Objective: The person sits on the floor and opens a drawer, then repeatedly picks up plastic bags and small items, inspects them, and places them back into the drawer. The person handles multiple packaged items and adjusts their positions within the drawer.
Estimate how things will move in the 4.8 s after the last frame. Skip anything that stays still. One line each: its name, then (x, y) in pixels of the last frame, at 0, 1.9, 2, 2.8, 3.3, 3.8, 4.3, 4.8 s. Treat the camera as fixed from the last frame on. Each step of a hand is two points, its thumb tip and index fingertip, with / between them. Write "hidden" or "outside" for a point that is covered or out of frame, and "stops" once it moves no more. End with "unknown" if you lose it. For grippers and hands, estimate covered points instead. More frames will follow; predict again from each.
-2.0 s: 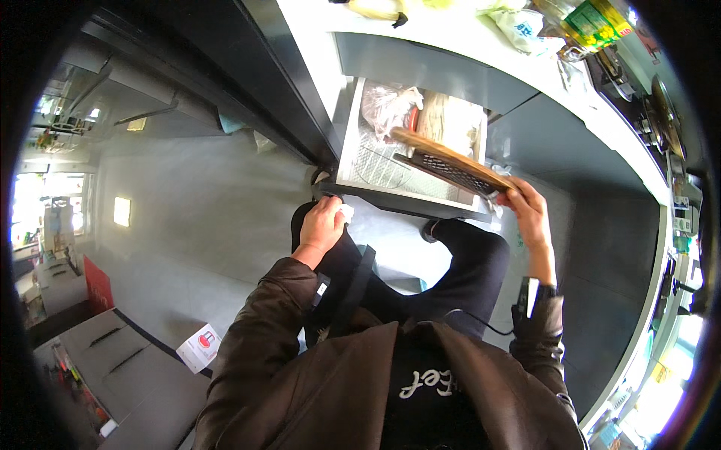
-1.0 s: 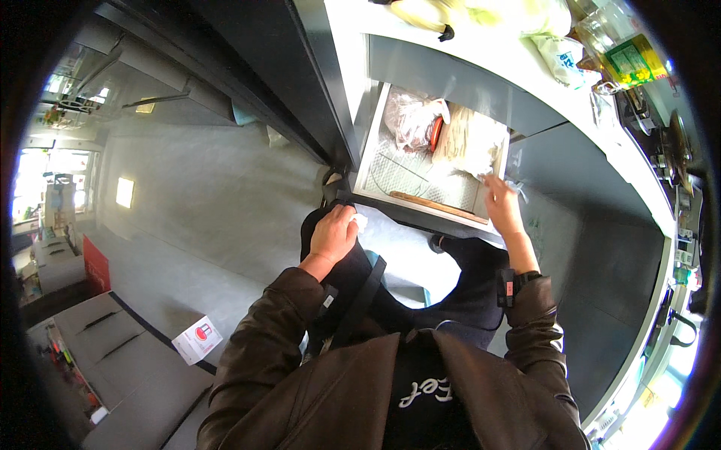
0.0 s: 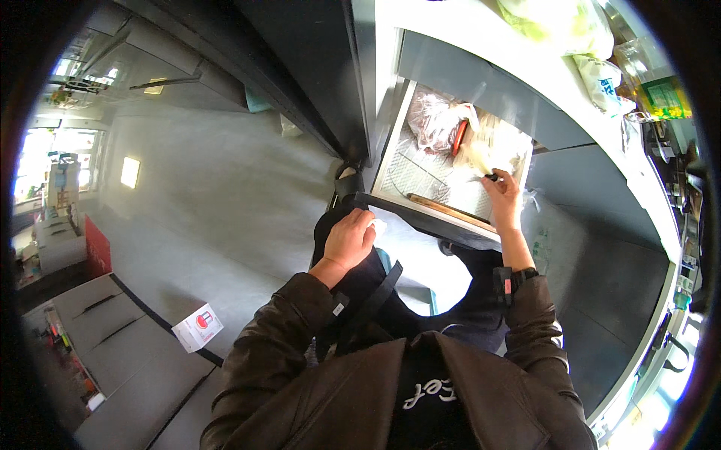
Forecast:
right hand: (484, 179)/(490, 172) (445, 120)/(448, 115) (440, 124)/(443, 118) (436, 195)/(446, 190) (447, 185)/(450, 174) (447, 189)/(446, 177) (447, 188)/(444, 173) (432, 256)/(433, 222)

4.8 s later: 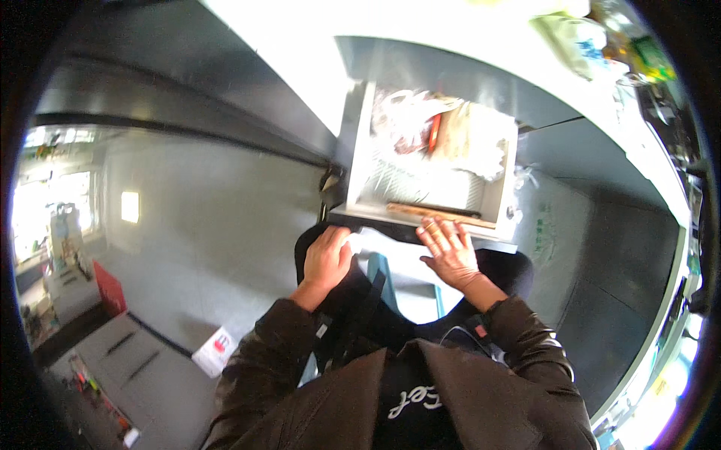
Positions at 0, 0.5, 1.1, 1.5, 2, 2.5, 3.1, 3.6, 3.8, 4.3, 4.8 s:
gray drawer with foil liner: (430, 174) (448, 133) (443, 118) (444, 106) stops
gray drawer of assorted household items: hidden hidden hidden (429, 125) (429, 125) (429, 125) (429, 125) (432, 123) (430, 128) (420, 169) (421, 178)
cigarette: hidden hidden hidden hidden hidden hidden (443, 139) (441, 142) (440, 153) (426, 233) (424, 232)
right hand: (425, 261)/(419, 228) (445, 192)/(446, 160) (454, 150)/(459, 141) (458, 118)/(461, 112) (436, 162)/(430, 152) (394, 192)/(386, 182) (448, 128)/(446, 129) (447, 132)/(442, 135) (447, 142)/(443, 145) (435, 221)/(427, 224) (428, 241)/(421, 241)

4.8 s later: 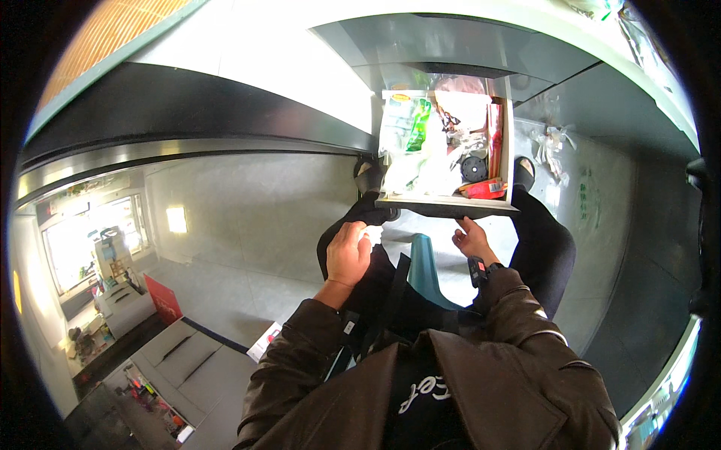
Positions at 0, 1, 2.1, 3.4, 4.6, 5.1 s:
bunch of white plastic bags with green print: (419, 169) (419, 169) (481, 172) (479, 347) (497, 398) (419, 352)
crumpled white tissue: (373, 234) (376, 223) (372, 219) hidden (422, 296) hidden
left hand: (366, 236)/(364, 227) (369, 224)/(366, 216) (365, 220)/(365, 207) (444, 270)/(440, 249) (435, 287)/(438, 247) (411, 281)/(422, 252)
right hand: (465, 217)/(458, 218) (453, 195)/(452, 193) (505, 175)/(503, 170) (491, 243)/(487, 229) (510, 262)/(521, 240) (438, 320)/(432, 293)

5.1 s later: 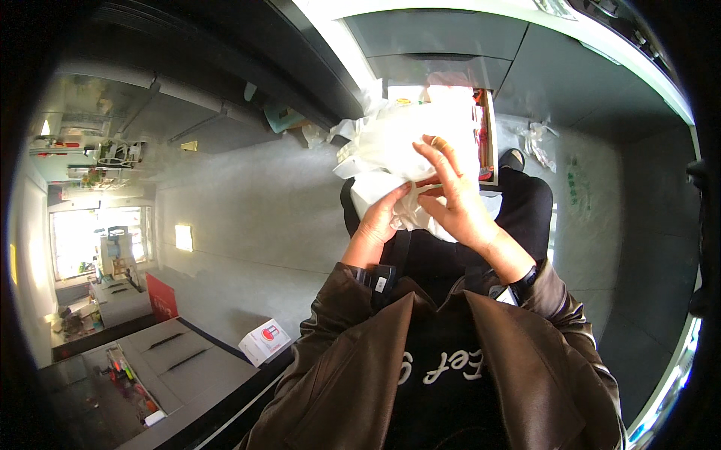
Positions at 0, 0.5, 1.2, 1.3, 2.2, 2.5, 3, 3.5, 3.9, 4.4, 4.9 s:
bunch of white plastic bags with green print: (406, 157) (434, 196) (441, 191) (433, 192) (444, 185) (444, 188) (455, 188) (440, 196) (443, 182) (422, 180) (439, 202)
left hand: (405, 182)/(414, 173) (413, 206)/(417, 190) (397, 203)/(410, 196) (395, 210)/(408, 201) (407, 185)/(425, 174) (395, 183)/(419, 173) (390, 183)/(403, 179) (410, 179)/(417, 171) (401, 179)/(413, 179) (394, 180)/(409, 177) (384, 190)/(397, 185)
right hand: (428, 199)/(415, 143) (448, 197)/(447, 150) (496, 131)/(479, 125) (503, 145)/(472, 125) (468, 173)/(464, 152) (490, 168)/(481, 155) (499, 165)/(497, 152) (460, 187)/(452, 161) (497, 161)/(489, 144) (443, 189)/(444, 157) (471, 183)/(465, 159)

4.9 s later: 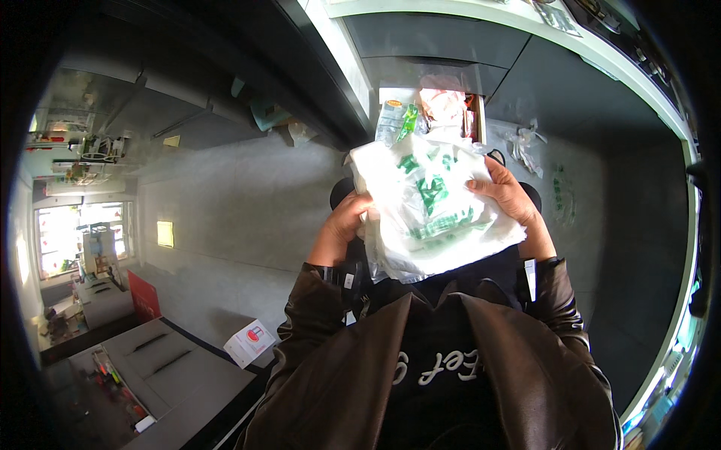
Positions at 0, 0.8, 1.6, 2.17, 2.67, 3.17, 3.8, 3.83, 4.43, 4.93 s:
bunch of white plastic bags with green print: (434, 206) (442, 216) (432, 200) (436, 197) (521, 223) (526, 236) (515, 228) (514, 228) (500, 231) (501, 230)
left hand: (378, 193)/(390, 187) (389, 211)/(401, 195) (384, 195)/(389, 187) (399, 205)/(398, 192) (477, 235)/(478, 216) (503, 276)/(509, 259) (512, 259)/(515, 230) (512, 254)/(513, 224) (493, 215)/(485, 212) (501, 227)/(499, 223)
right hand: (467, 187)/(460, 163) (482, 195)/(473, 181) (473, 200)/(461, 179) (474, 204)/(462, 172) (547, 225)/(541, 193) (546, 256)/(547, 222) (525, 253)/(523, 214) (526, 256)/(525, 215) (510, 252)/(514, 203) (498, 243)/(502, 212)

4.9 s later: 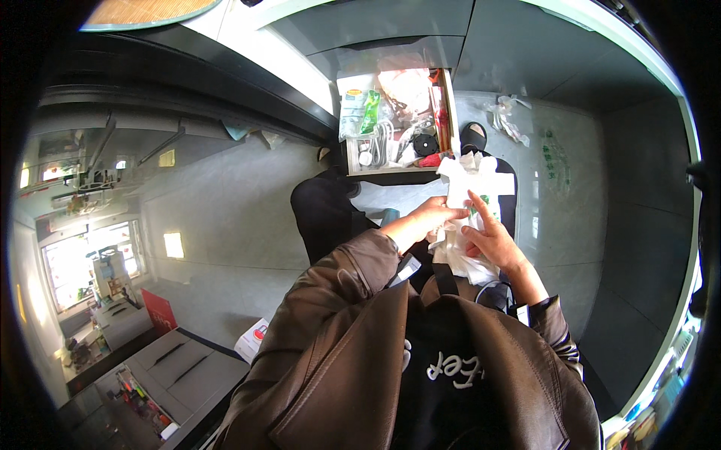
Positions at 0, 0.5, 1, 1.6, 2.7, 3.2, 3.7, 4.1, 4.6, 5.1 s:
gray drawer with foil liner: (388, 54) (388, 54) (388, 54) (388, 54) (388, 54) (378, 52) (380, 56) (375, 79) stops
bunch of white plastic bags with green print: (470, 214) (476, 215) (455, 177) (411, 163) (344, 166) (305, 200) (307, 198) (312, 168) (318, 157) (288, 188)
crumpled white tissue: hidden hidden hidden hidden hidden hidden hidden (321, 192) (319, 191) (351, 124)
cigarette: hidden hidden hidden hidden (393, 166) (414, 67) hidden hidden hidden hidden
left hand: (469, 211)/(470, 205) (465, 206)/(468, 207) (453, 175)/(455, 172) (419, 154)/(433, 155) (345, 170)/(346, 160) (292, 200)/(300, 193) (291, 195)/(299, 188) (292, 174)/(307, 162) (295, 168)/(318, 155) (273, 194)/(277, 183)
right hand: (465, 229)/(469, 195) (500, 219)/(500, 202) (476, 186)/(474, 147) (439, 197)/(427, 157) (402, 185)/(403, 151) (418, 56)/(417, 57) (419, 62)/(422, 68) (372, 168)/(370, 164) (322, 196)/(323, 182) (366, 125)/(366, 117)

